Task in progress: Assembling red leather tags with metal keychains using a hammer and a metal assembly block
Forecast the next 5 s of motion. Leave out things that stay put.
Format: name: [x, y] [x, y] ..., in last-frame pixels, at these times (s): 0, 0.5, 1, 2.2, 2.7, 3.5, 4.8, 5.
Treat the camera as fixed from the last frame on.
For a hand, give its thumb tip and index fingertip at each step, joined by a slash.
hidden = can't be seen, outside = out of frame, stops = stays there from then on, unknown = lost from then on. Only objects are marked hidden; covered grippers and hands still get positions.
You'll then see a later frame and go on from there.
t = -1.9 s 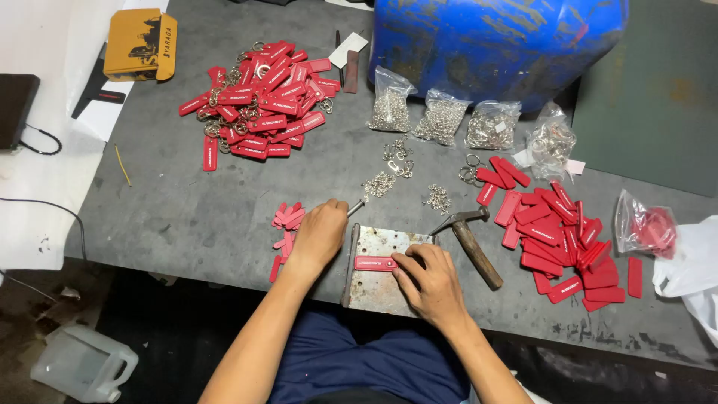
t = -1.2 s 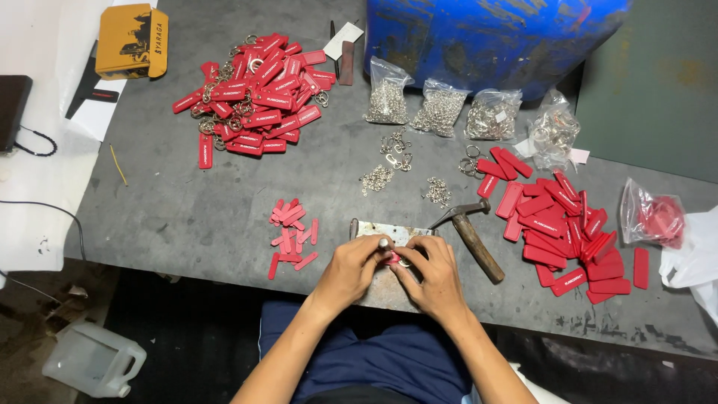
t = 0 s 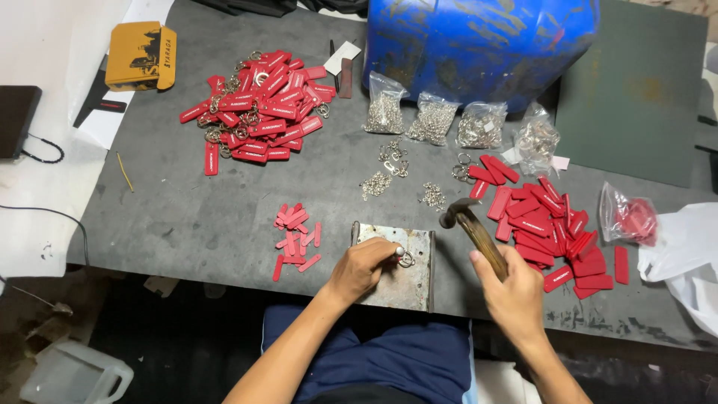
hammer with wooden handle: [478, 236] [493, 280] [479, 244] [482, 236] stops
metal punch rod: [398, 252] [398, 249] [389, 242] [338, 217] stops
red leather tag with key ring: [396, 261] [395, 265] [395, 264] [395, 276] [396, 284] [398, 274] [376, 245] [357, 231]
left hand: [380, 254]/[397, 253] [387, 255]/[396, 253] [389, 249]/[394, 247] [403, 278]/[408, 283] [405, 286]/[414, 282] [400, 271]/[400, 255] [344, 240]/[346, 239] [324, 232]/[325, 225]
right hand: [476, 256]/[487, 262] [476, 316]/[480, 313] [472, 267]/[477, 265] [416, 267]/[410, 264] [421, 273]/[413, 266] [402, 286]/[404, 258] [395, 247]/[388, 245] [377, 231]/[370, 227]

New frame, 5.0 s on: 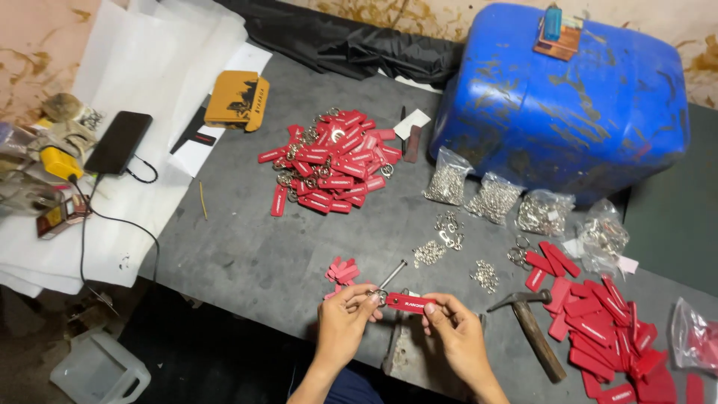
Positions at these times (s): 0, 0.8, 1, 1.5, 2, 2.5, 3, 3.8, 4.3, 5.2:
small red leather strip: hidden hidden hidden [358, 275] [429, 339] [434, 353] [444, 337] [450, 355] [448, 360] [443, 351]
left hand: [377, 298]/[378, 290] [312, 216]/[315, 209] [339, 262]/[343, 257] [355, 281]/[357, 272] [428, 351]/[426, 346] [393, 323]/[403, 317] [429, 338]/[431, 332] [446, 353]/[448, 358] [444, 355]/[450, 361] [432, 351]/[432, 354]
right hand: [429, 307]/[420, 300] [391, 228]/[390, 220] [379, 282]/[378, 277] [424, 337]/[419, 329] [430, 346]/[428, 342] [435, 347]/[430, 331] [457, 339]/[455, 334] [458, 354]/[452, 355] [457, 362]/[449, 358] [460, 353]/[456, 358]

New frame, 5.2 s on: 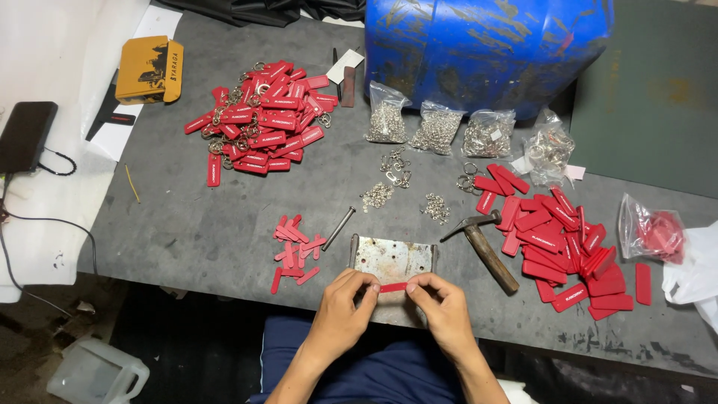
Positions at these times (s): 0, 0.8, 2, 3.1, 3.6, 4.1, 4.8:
left hand: [376, 287]/[377, 291] [389, 288]/[393, 293] [383, 287]/[388, 289] [379, 267]/[386, 258] [373, 260]/[374, 247] stops
right hand: [409, 285]/[407, 292] [404, 295]/[400, 302] [400, 294]/[395, 287] [414, 284]/[412, 271] unknown

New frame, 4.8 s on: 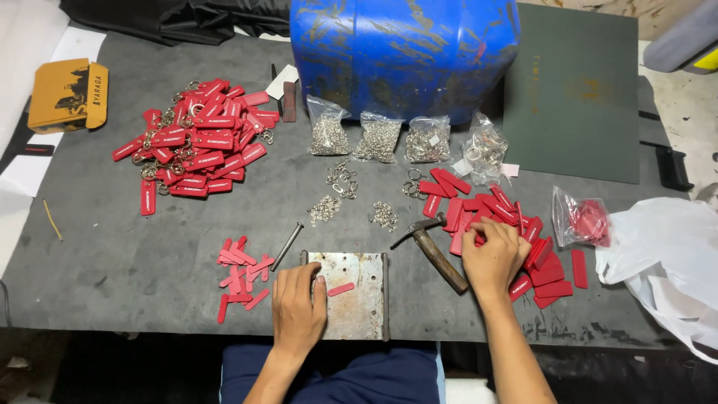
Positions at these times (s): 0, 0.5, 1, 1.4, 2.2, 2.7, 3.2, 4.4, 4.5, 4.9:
small red leather strip: [341, 290] [341, 290] [341, 290] [332, 294] [345, 305] [341, 307] [341, 306] [338, 312] stops
red leather tag: hidden [486, 235] [326, 313] [292, 312] [321, 318] stops
left hand: [319, 280]/[318, 267] [317, 284]/[318, 273] [333, 313]/[342, 295] [296, 312]/[307, 306] [314, 310]/[324, 316] [320, 315]/[330, 313] [326, 316]/[331, 314] stops
right hand: [473, 230]/[472, 227] [488, 229]/[486, 224] [350, 304]/[344, 303] [334, 298]/[334, 288] [338, 308]/[336, 306] [336, 310]/[333, 308] [335, 309]/[332, 305] [341, 303]/[338, 292] stops

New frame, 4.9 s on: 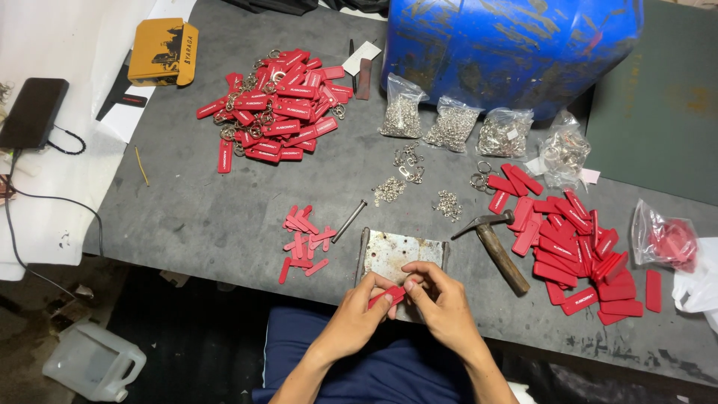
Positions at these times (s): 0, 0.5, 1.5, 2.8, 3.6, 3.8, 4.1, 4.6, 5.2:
small red leather strip: [402, 291] [403, 280] [409, 251] [412, 251] [415, 256] [415, 257] [414, 259] [413, 253] [411, 237]
red leather tag: [385, 297] [381, 292] [388, 265] [392, 264] [394, 272] [393, 273] [392, 273] [390, 267] [389, 252]
left hand: [392, 294]/[395, 295] [385, 289]/[391, 289] [392, 262]/[395, 262] [394, 265]/[398, 261] [397, 269]/[407, 268] [398, 269]/[408, 271] [397, 268]/[405, 274] [393, 261]/[400, 273] [390, 248]/[397, 259]
right hand: [408, 282]/[403, 273] [430, 271]/[424, 264] [439, 203]/[441, 200] [403, 263]/[419, 259] [426, 261]/[420, 252] [423, 259]/[417, 260] [422, 259]/[417, 261] [421, 255]/[415, 255] [475, 183]/[477, 177]

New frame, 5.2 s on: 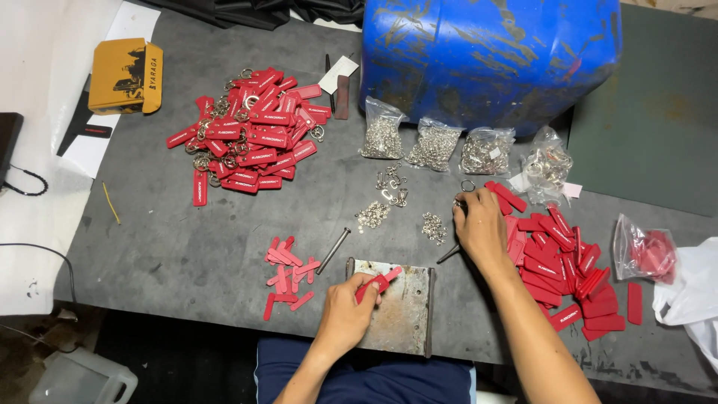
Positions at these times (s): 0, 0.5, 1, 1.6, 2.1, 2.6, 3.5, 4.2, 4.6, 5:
small red leather strip: [394, 274] [388, 275] [382, 272] [377, 270] [383, 280] [382, 287] [373, 290] [379, 312] [384, 315] [386, 312]
red leather tag: [372, 288] [368, 290] [362, 289] [358, 287] [362, 296] [361, 304] [354, 303] [365, 316] [371, 319] [375, 315]
metal key ring: [460, 203] [415, 251] hidden hidden hidden hidden hidden hidden hidden hidden
metal keychain clasp with ring: [387, 194] [387, 194] [387, 194] [390, 196] [394, 271] [396, 278] [378, 285] [394, 305] [403, 306] [401, 307]
left hand: [373, 284]/[381, 295] [370, 286]/[377, 297] [366, 285]/[373, 293] [361, 282]/[367, 291] [364, 293]/[371, 303] [366, 301]/[373, 309] [359, 297]/[365, 309] [369, 311]/[366, 329] [376, 314]/[375, 332] [379, 311]/[375, 320]
right hand: [458, 207]/[460, 200] [422, 247]/[418, 247] [402, 233]/[398, 233] [391, 195]/[397, 196] [402, 268]/[399, 258] [404, 278]/[401, 266] [383, 285]/[376, 284] [380, 313]/[378, 306] [387, 313]/[386, 309] [393, 311]/[388, 307]

